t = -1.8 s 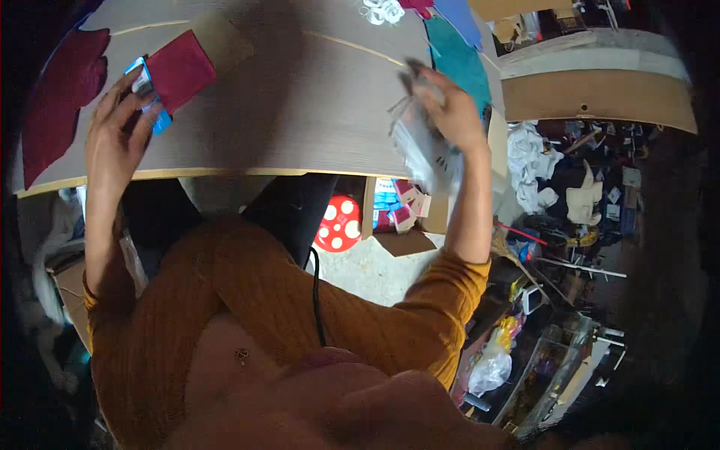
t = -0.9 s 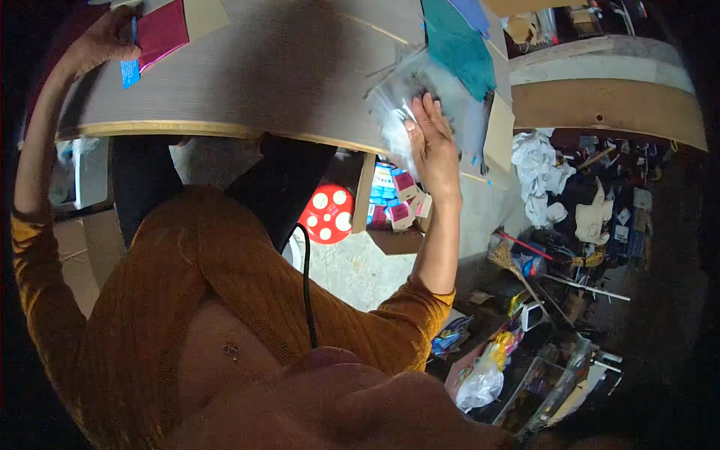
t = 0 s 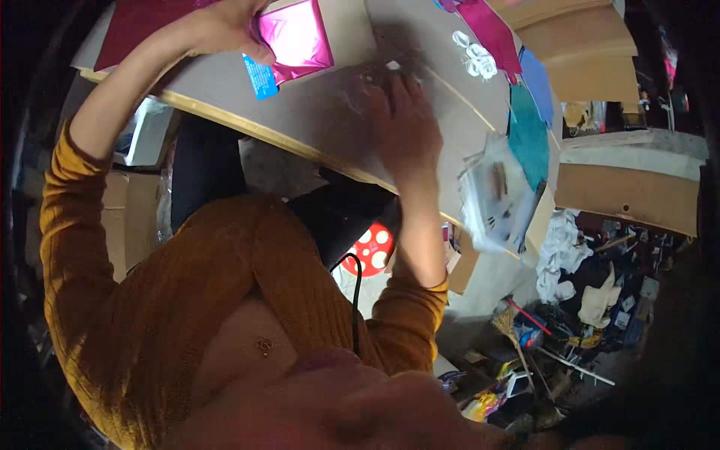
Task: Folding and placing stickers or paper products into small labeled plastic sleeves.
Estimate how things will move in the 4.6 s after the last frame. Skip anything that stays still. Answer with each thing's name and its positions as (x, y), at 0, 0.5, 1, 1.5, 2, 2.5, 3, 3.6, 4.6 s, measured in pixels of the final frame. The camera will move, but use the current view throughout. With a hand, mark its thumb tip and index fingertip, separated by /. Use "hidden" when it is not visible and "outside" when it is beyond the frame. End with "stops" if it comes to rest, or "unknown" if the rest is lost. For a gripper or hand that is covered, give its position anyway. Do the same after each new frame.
cardboard card with magenta fabric and blue label: (302, 39) (261, 56) (264, 56) (260, 52) (258, 51) (258, 56) (269, 71) (255, 66) (294, 77)
single clear plastic sleeve: (385, 96) (365, 90) (363, 88) (376, 97) (375, 95) (371, 86) (375, 85) (360, 88) (368, 112)
left hand: (259, 72)/(296, 10) (226, 74)/(243, 53) (223, 75)/(231, 52) (218, 68)/(228, 36) (212, 72)/(247, 22) (220, 67)/(228, 34) (229, 79)/(248, 62) (233, 69)/(248, 57) (259, 73)/(277, 55)
right hand: (382, 97)/(394, 80) (360, 106)/(355, 81) (346, 111)/(328, 98) (343, 120)/(319, 102) (339, 120)/(316, 101) (340, 118)/(324, 107) (327, 108)/(315, 95) (322, 109)/(312, 96) (327, 129)/(329, 61)

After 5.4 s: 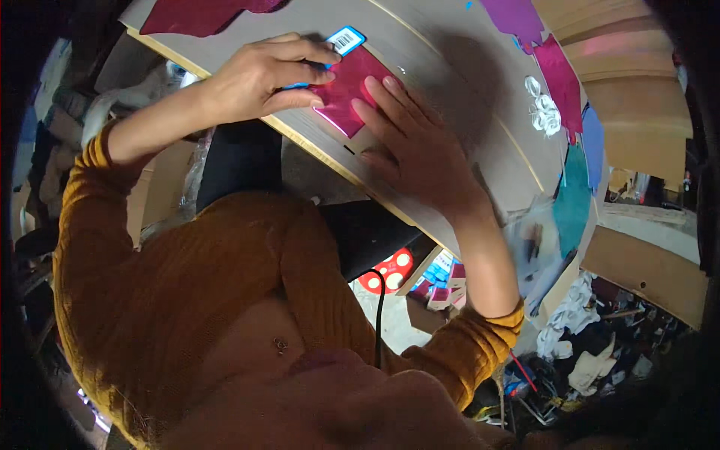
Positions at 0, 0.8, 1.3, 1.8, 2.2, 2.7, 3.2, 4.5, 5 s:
cardboard card with magenta fabric and blue label: (360, 93) (362, 94) (363, 90) (360, 89) (362, 89) (359, 96) (361, 96) (369, 111) (373, 118)
single clear plastic sleeve: (411, 146) (410, 135) (407, 156) (403, 139) (408, 139) (410, 171) (410, 178) (419, 200) (399, 179)
left hand: (313, 107)/(323, 80) (314, 106)/(338, 85) (313, 101)/(337, 81) (313, 102)/(336, 82) (313, 101)/(338, 82) (320, 107)/(337, 90) (343, 66)/(361, 54) (344, 98)/(343, 83) (348, 107)/(345, 91)
right hand: (370, 155)/(359, 106) (381, 153)/(371, 134) (389, 140)/(374, 126) (387, 143)/(365, 118) (389, 154)/(367, 135) (384, 142)/(371, 132) (378, 142)/(366, 131) (373, 157)/(378, 148) (368, 158)/(432, 96)

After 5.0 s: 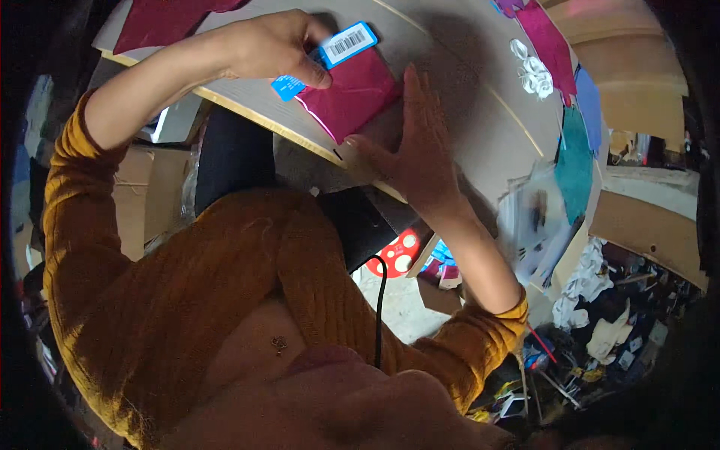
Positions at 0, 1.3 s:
cardboard card with magenta fabric and blue label: (353, 99) (376, 83)
single clear plastic sleeve: (388, 157) (418, 146)
left hand: (325, 91)/(321, 75) (347, 70)/(342, 53)
right hand: (355, 140)/(411, 68) (385, 156)/(424, 103)

